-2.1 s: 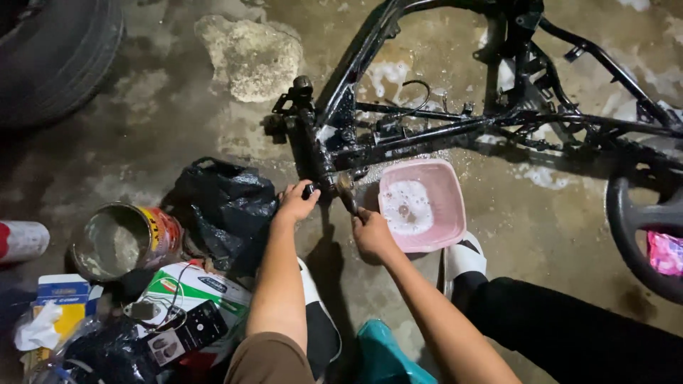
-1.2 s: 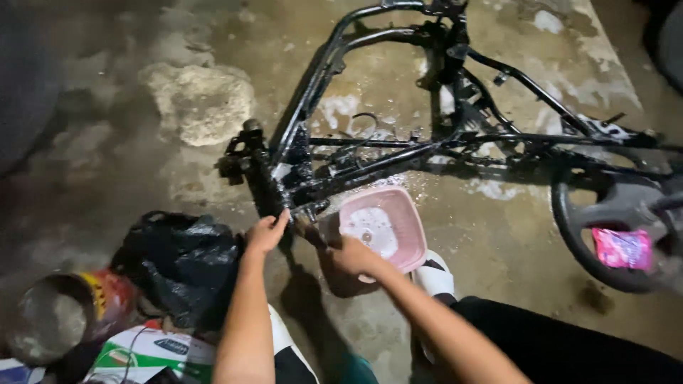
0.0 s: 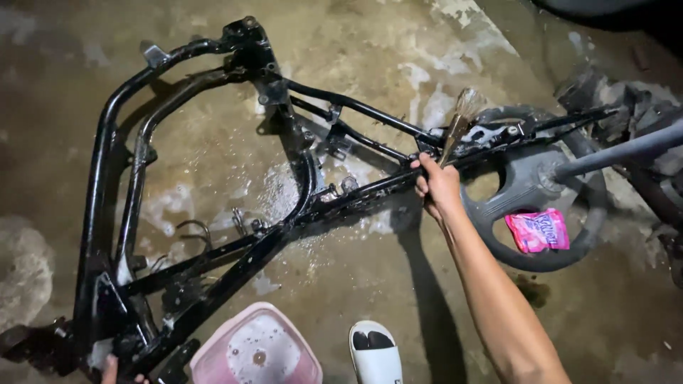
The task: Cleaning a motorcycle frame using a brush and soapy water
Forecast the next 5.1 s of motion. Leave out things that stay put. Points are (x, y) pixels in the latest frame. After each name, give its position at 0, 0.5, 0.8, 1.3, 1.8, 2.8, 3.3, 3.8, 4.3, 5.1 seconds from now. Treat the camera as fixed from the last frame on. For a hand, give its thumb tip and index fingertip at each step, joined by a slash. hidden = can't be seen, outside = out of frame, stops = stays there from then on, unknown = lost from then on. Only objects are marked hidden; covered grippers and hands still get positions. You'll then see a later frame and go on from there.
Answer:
black motorcycle frame: (293, 221) (307, 168) (334, 151) (334, 153) (327, 162) (333, 156) (327, 165) (330, 160) stops
dark-handled paintbrush: (457, 130) (457, 44) (472, 45) (469, 80) (298, 321) (367, 260) (355, 279) (278, 309) (280, 303) (279, 295)
pink plastic basin: (258, 355) (258, 355) (258, 355) (258, 355) (270, 377) (353, 269) stops
right hand: (422, 154)/(416, 164) (432, 63)/(421, 80) (445, 68)/(445, 75) (440, 105)/(447, 103) (310, 347)/(317, 331) (387, 264)/(383, 262) (372, 288)/(373, 284) (291, 328)/(292, 311) (293, 321)/(294, 308) (292, 315)/(290, 299)

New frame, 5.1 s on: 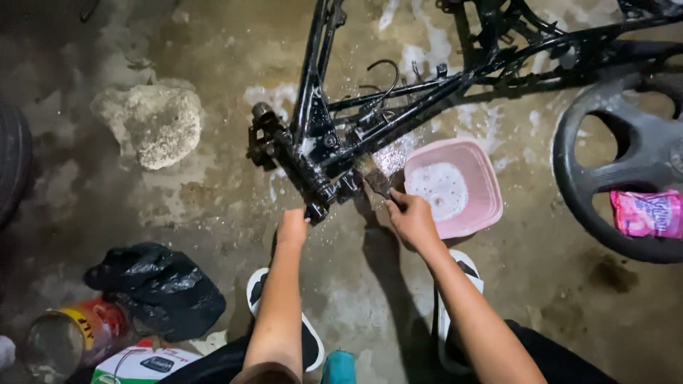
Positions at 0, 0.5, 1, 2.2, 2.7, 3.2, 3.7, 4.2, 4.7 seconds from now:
dark-handled paintbrush: (381, 186) (374, 186) (373, 191) (366, 199) (356, 210) (353, 205) (352, 210) (353, 210) (362, 221)
right hand: (388, 204)/(388, 193) (381, 199)/(382, 193) (381, 202)/(383, 194) (385, 221)/(387, 209) (367, 228)/(369, 223) (363, 223)/(366, 224) (361, 229)/(362, 234) (366, 232)/(365, 237) (368, 236)/(378, 239)

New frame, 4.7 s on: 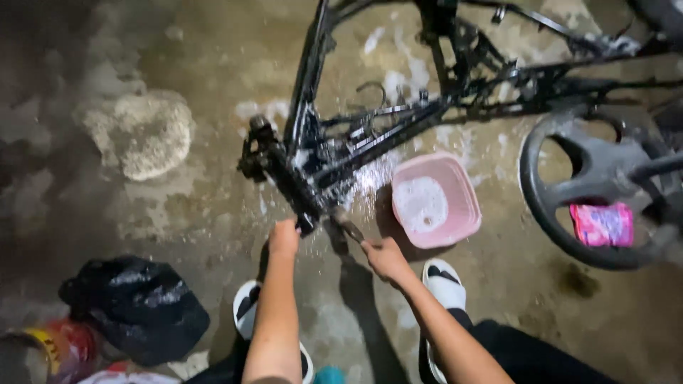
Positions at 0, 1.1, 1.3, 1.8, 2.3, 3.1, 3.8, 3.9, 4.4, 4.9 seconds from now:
dark-handled paintbrush: (352, 230) (340, 227) (346, 217) (343, 216) (325, 223) (436, 216) (435, 206) (450, 194) (360, 189) (361, 186)
right hand: (359, 245)/(367, 248) (352, 244)/(353, 249) (364, 232)/(361, 246) (357, 230)/(355, 246) (338, 235)/(342, 239) (444, 215)/(442, 208) (413, 211)/(421, 211) (421, 187)/(430, 205) (334, 190)/(331, 189) (345, 178)/(348, 177)

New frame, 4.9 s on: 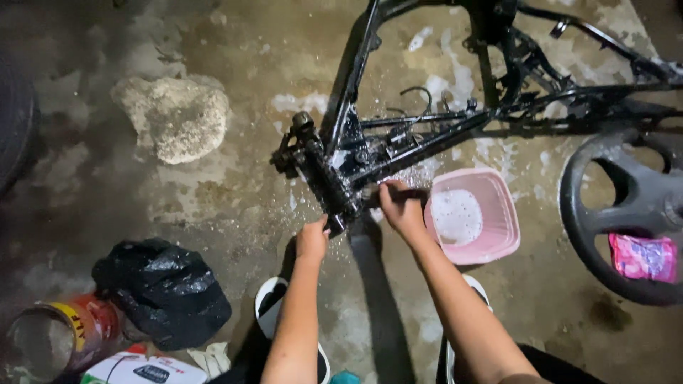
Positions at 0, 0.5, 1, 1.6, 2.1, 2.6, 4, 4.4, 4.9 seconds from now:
dark-handled paintbrush: (397, 195) (398, 205) (398, 203) (390, 206) (381, 219) (384, 223) (393, 238) (392, 246) (385, 238)
right hand: (382, 185)/(384, 184) (373, 200)/(373, 198) (373, 198)/(374, 194) (371, 204)/(372, 200) (361, 210)/(361, 207) (365, 209)/(364, 204) (379, 218)/(378, 219) (374, 223)/(369, 230) (366, 221)/(360, 225)

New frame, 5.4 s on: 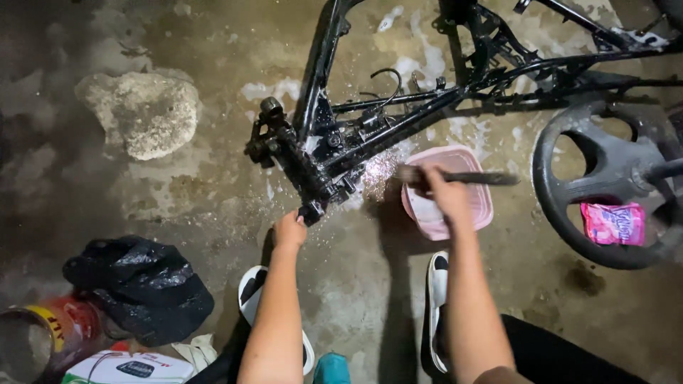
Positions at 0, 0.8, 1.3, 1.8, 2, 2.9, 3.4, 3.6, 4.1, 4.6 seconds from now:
dark-handled paintbrush: (457, 177) (389, 188) (384, 193) (387, 212) (388, 212) (378, 189) (394, 194) (381, 180) (443, 194) (374, 219)
right hand: (422, 170)/(430, 180) (369, 175)/(372, 175) (370, 178)/(369, 176) (368, 197)/(376, 198) (374, 189)/(374, 188) (366, 171)/(368, 165) (376, 175)/(377, 182) (363, 175)/(364, 172) (421, 195)/(432, 200) (355, 203)/(352, 213)

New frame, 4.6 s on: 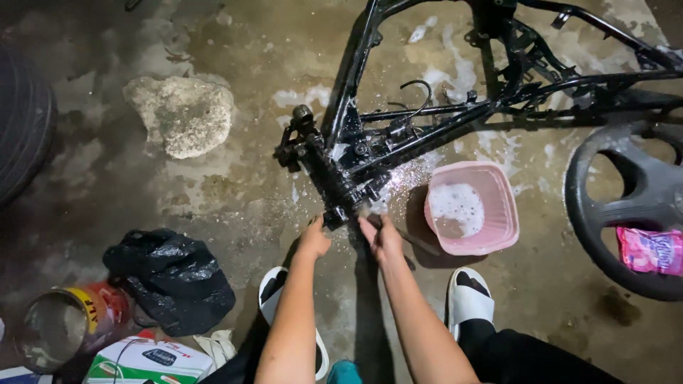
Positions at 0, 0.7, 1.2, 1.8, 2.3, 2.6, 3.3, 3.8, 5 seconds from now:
dark-handled paintbrush: (397, 231) (389, 234) (376, 242) (349, 234) (331, 243) (363, 250) (365, 250) (357, 248) (310, 178)
left hand: (325, 237)/(321, 218) (330, 237)/(323, 216) (326, 228)/(324, 215) (296, 219)/(317, 215) (287, 220)/(313, 218) (300, 216)/(320, 215) (312, 207)/(328, 215) (312, 203)/(331, 214) (278, 213)/(312, 215)
right hand: (379, 215)/(375, 224) (366, 219)/(370, 226) (359, 217)/(360, 216) (329, 221)/(334, 218) (320, 226)/(322, 224) (342, 236)/(342, 237) (351, 228)/(351, 233) (351, 230)/(346, 235) (316, 193)/(320, 192)

